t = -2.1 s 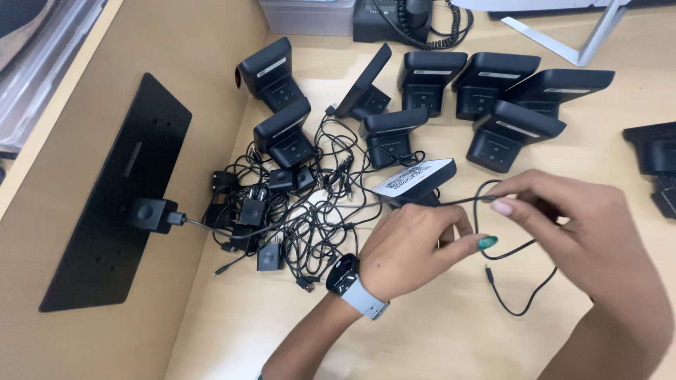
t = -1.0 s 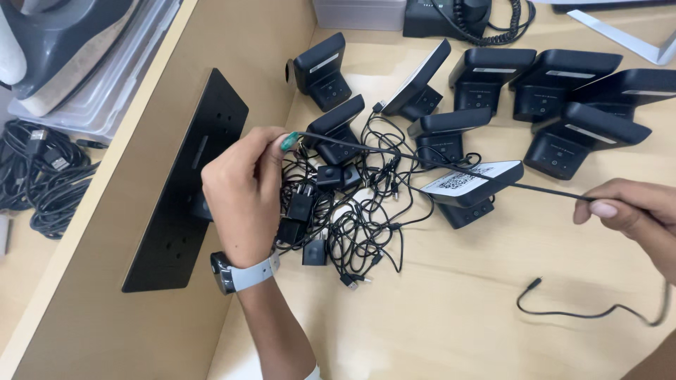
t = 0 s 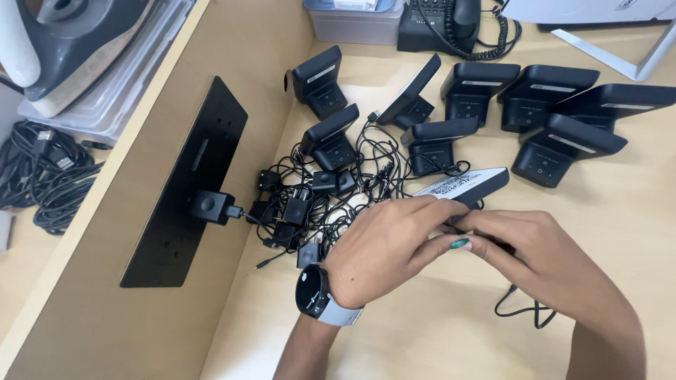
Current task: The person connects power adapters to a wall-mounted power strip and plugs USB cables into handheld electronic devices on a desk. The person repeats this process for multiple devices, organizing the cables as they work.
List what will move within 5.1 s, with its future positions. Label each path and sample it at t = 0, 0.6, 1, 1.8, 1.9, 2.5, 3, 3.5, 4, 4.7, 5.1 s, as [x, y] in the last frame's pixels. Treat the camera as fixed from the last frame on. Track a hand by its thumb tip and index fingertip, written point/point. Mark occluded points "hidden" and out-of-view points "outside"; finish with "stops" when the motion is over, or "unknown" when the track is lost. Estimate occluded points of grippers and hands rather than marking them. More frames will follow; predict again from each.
black USB cable: [461, 231] [462, 235] [466, 234] [489, 185] [489, 188] [518, 192] [535, 167] [535, 189] [521, 216] [501, 223] [555, 226]
left hand: [457, 241]/[458, 210] [464, 248]/[460, 223] [444, 236]/[435, 224] [402, 198]/[394, 192] [397, 195]/[389, 188] [376, 190]/[379, 183] [349, 194]/[349, 184] [377, 222]/[381, 218] [339, 204]/[347, 199] [502, 261]/[489, 172] [502, 256]/[510, 247]
right hand: [465, 243]/[457, 224] [471, 245]/[473, 230] [477, 248]/[478, 237] [580, 185]/[557, 166] [581, 194]/[552, 171] [642, 167]/[621, 168] unknown

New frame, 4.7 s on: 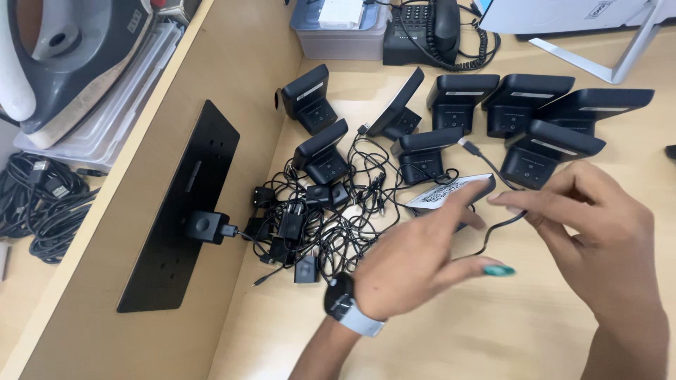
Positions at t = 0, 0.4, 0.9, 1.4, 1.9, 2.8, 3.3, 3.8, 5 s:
black QR code speaker device: [448, 196] [448, 196] [448, 196] [456, 204] [441, 218] [444, 209] [448, 212] [447, 211] [429, 199]
black USB cable: [492, 229] [545, 230] [551, 268] [523, 265] [432, 297] [438, 302] [434, 303] [437, 304] [407, 323]
left hand: [495, 266]/[477, 181] [495, 262]/[502, 252] [513, 294]/[509, 276] [457, 212]/[452, 181] [436, 214]/[422, 194] [436, 217]/[411, 186] [438, 222]/[413, 193] [435, 220]/[412, 193] [412, 199]/[396, 179]
right hand: [527, 214]/[511, 188] [602, 169]/[583, 155] unknown

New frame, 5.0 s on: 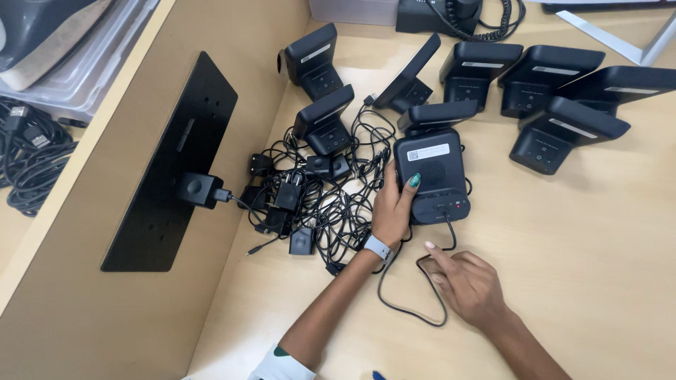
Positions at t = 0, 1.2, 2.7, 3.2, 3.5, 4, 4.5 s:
black QR code speaker device: [433, 177] [443, 189] [474, 197] stops
black power adapter: [199, 189] [199, 189] [199, 189] [199, 189] [199, 189] [206, 192] [337, 147]
black USB cable: [407, 311] [407, 311] [407, 311] [407, 311] [407, 311] [407, 311] [393, 310]
left hand: [415, 176]/[400, 154] [424, 182]/[414, 160] [432, 210]/[433, 172] [431, 210]/[431, 177] [433, 205]/[432, 172] [431, 201]/[431, 168] [435, 201]/[433, 175]
right hand: [436, 276]/[438, 250] [445, 254]/[457, 229] [462, 268]/[467, 252] [411, 238]/[414, 235] [242, 225]/[250, 184] [211, 213]/[219, 179] [335, 175]/[344, 128]

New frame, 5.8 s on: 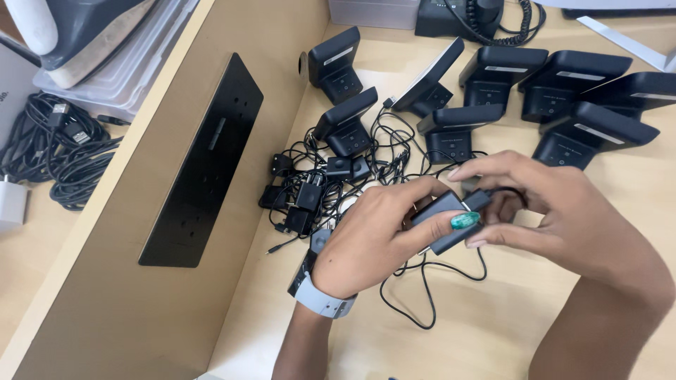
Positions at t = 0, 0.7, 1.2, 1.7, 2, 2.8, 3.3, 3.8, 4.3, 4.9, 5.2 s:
black power adapter: [444, 222] [443, 205] [327, 143] [296, 136] [328, 141] [492, 241] [468, 250] [335, 142] [342, 132] [428, 205] [455, 256]
black USB cable: [412, 319] [404, 316] [386, 277] [409, 201] [404, 245] [549, 208] [474, 209] [378, 178] [389, 226] [523, 188] [532, 207]
left hand: [458, 220]/[447, 203] [459, 193]/[431, 180] [328, 128]/[305, 136] [296, 117]/[283, 121] [329, 120]/[313, 126] [490, 246]/[496, 202] [452, 252]/[465, 207] [331, 140]/[316, 118] [341, 135]/[321, 112] [426, 222]/[439, 185] [448, 266]/[469, 231]
right hand: [478, 240]/[462, 180] [426, 178]/[423, 117] [378, 213]/[364, 185] [429, 222]/[420, 202] [419, 258]/[415, 236] [586, 185]/[587, 186] [493, 168]/[480, 163] [399, 208]/[391, 185] [394, 253]/[401, 231] [593, 159]/[573, 165] [599, 142]/[579, 152]

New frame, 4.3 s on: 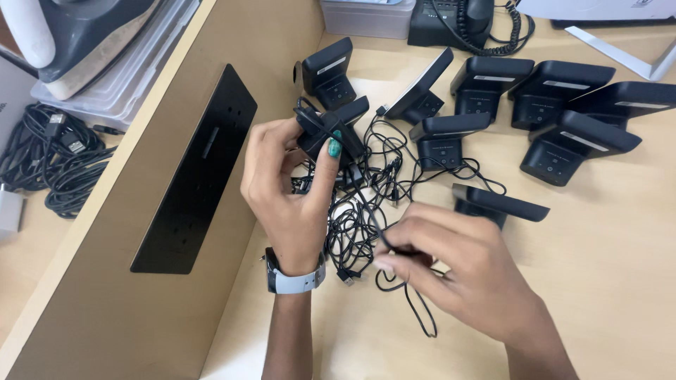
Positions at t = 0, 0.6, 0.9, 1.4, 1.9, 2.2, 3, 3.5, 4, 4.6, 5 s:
black power adapter: [331, 141] [416, 210] [444, 260] [431, 277] [422, 258] [371, 171] [337, 151] [325, 133] [457, 231] [440, 213] [460, 243]
black USB cable: [378, 232] [508, 193] [518, 211] [472, 242] [436, 232] [360, 157] [339, 147] [321, 126] [474, 220] [454, 211] [468, 228]
left hand: [331, 144]/[310, 122] [415, 228]/[428, 191] [438, 271]/[458, 236] [419, 284]/[438, 253] [408, 257]/[427, 222] [364, 168]/[371, 144] [334, 142]/[320, 117] [326, 141]/[303, 111] [461, 229]/[464, 191] [444, 215]/[437, 187] [450, 240]/[465, 206]
right hand: [384, 259]/[391, 237] [573, 164]/[554, 170] [578, 147]/[560, 157] [490, 134]/[479, 131] [465, 155]/[451, 151] [403, 189]/[394, 183] [386, 226]/[370, 200] [432, 219]/[421, 213] [544, 151]/[524, 162] [518, 182]/[508, 186] [489, 162]/[473, 166]

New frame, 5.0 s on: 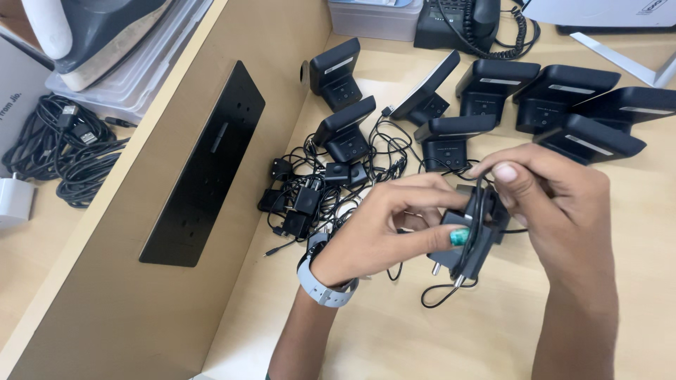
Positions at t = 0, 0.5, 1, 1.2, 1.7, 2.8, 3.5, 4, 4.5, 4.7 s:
black power adapter: [466, 242] [379, 154] [373, 158] [426, 186] [459, 212] [432, 240] [415, 266] [407, 271] stops
black USB cable: [474, 227] [376, 144] [385, 157] [449, 183] [471, 205] [439, 246] [419, 270] [413, 275] stops
left hand: [457, 239]/[472, 206] [374, 151]/[371, 122] [378, 159]/[365, 127] [434, 196]/[428, 159] [456, 218]/[460, 177] [432, 238]/[429, 219] [413, 265]/[426, 247] [404, 269]/[416, 255] [406, 264]/[422, 245] [404, 265]/[422, 247]
right hand: [497, 163]/[481, 166] [400, 220]/[397, 202] [451, 210]/[449, 202] [502, 172]/[496, 174] [492, 161]/[475, 156] [457, 248]/[464, 240] [460, 240]/[449, 237] [443, 245]/[433, 243] [443, 240]/[435, 232] [447, 242]/[435, 232]

